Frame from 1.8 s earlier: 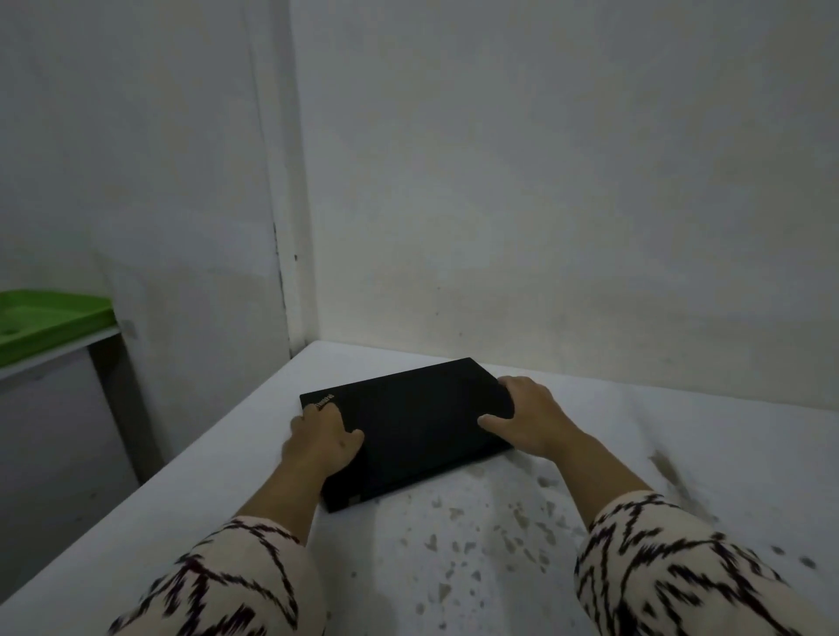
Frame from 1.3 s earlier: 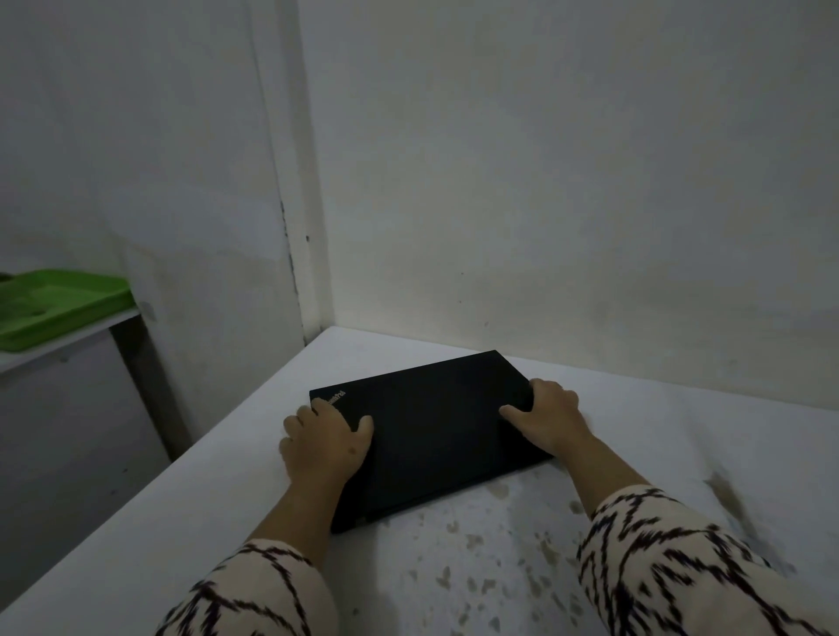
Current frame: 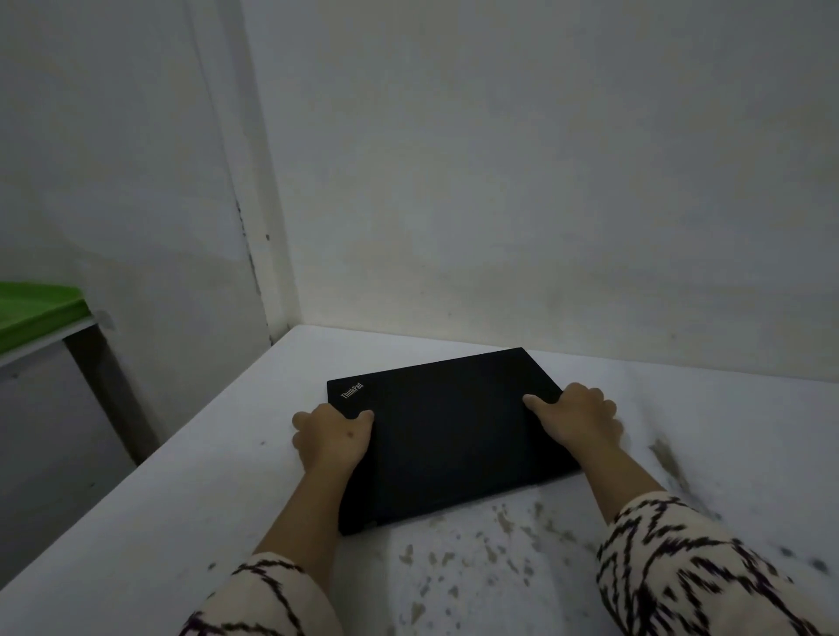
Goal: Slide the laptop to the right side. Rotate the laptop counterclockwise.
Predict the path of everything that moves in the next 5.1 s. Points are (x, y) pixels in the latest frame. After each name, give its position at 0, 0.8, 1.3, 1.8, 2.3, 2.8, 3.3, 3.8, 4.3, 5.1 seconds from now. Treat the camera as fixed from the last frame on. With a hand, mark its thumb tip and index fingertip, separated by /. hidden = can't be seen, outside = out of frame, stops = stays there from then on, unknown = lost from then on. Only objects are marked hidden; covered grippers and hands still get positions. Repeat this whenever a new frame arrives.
black ThinkPad laptop: (447, 433) (614, 514) (636, 536) (634, 537) (634, 538) (635, 546) (633, 547) (640, 549) (643, 558) (628, 551)
left hand: (364, 407)/(335, 420) (506, 462)/(469, 463) (524, 477)/(481, 475) (527, 478)/(484, 475) (572, 465)/(534, 427) (568, 471)/(530, 435) (562, 477)/(523, 444) (534, 474)/(503, 462) (538, 474)/(513, 461) (590, 458)/(557, 447)
right hand: (527, 390)/(561, 404) (737, 483)/(785, 508) (765, 507)/(815, 534) (774, 515)/(819, 535) (783, 562)/(834, 544) outside/(809, 532) outside/(816, 518) (790, 617)/outside (818, 623)/outside (730, 568)/(834, 599)

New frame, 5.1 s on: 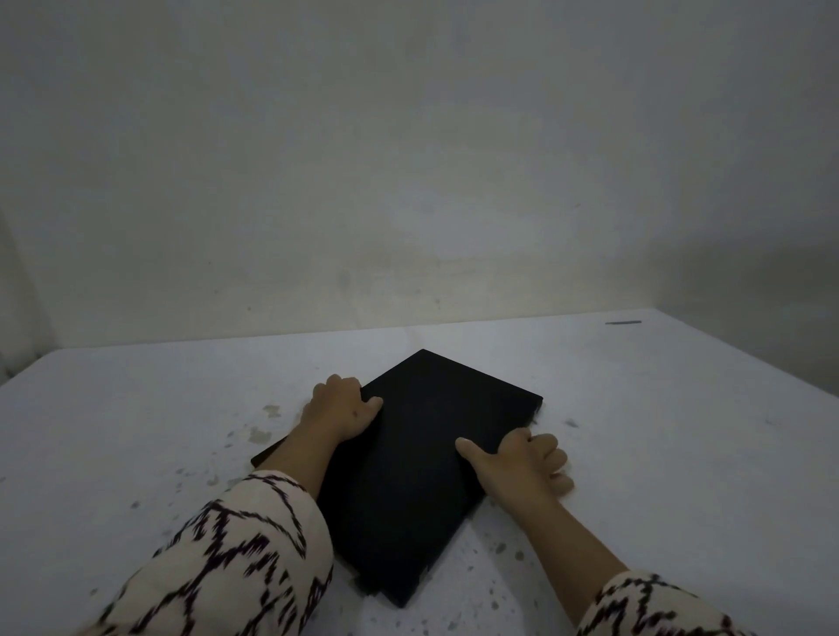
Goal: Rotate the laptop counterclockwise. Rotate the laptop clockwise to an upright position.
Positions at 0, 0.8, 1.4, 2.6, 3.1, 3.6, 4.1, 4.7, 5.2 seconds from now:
black ThinkPad laptop: (406, 454) (414, 461) (414, 459) (413, 460) (414, 465) (417, 464) (425, 463) (419, 464) (427, 460)
left hand: (377, 395)/(355, 398) (358, 410)/(331, 428) (353, 427)/(327, 443) (350, 414)/(328, 426) (342, 433)/(323, 440) (342, 437)/(334, 458) (343, 405)/(325, 393) (352, 397)/(324, 399) (343, 407)/(315, 409)
right hand: (461, 434)/(520, 435) (456, 418)/(483, 426) (444, 413)/(479, 409) (452, 435)/(485, 437) (447, 423)/(479, 417) (446, 414)/(477, 412) (476, 455)/(503, 419) (490, 458)/(507, 426) (503, 450)/(510, 423)

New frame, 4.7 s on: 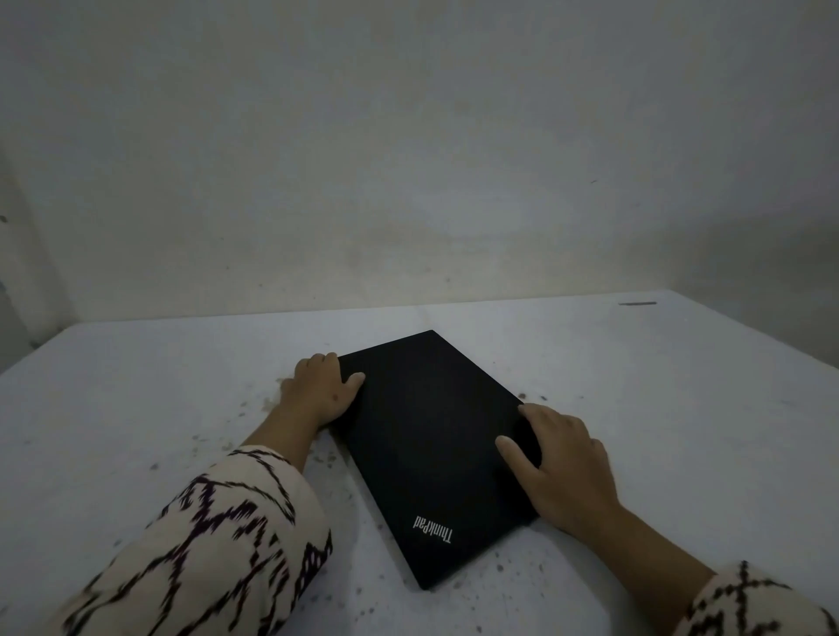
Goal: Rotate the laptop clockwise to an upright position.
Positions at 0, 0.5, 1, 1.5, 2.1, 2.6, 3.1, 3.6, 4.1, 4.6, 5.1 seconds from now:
black ThinkPad laptop: (426, 435) (434, 432) (438, 431) (443, 433) (438, 434) (448, 434) (444, 428) (450, 418) (445, 418) (453, 416) (458, 414)
left hand: (360, 370)/(333, 372) (352, 380)/(324, 382) (345, 395)/(310, 393) (358, 375)/(329, 375) (368, 371)/(336, 372) (359, 384)/(327, 399) (342, 397)/(316, 413) (339, 397)/(320, 419) (356, 416)/(331, 388) (404, 505)/(346, 397) (411, 494)/(350, 406)
right hand: (496, 429)/(514, 400) (509, 421)/(517, 397) (523, 400)/(540, 383) (521, 459)/(589, 424) (520, 454)/(572, 440) (525, 428)/(560, 418) (528, 416)/(534, 398) (523, 390)/(530, 384) (532, 487)/(550, 377) (535, 496)/(546, 378) (552, 483)/(552, 378)

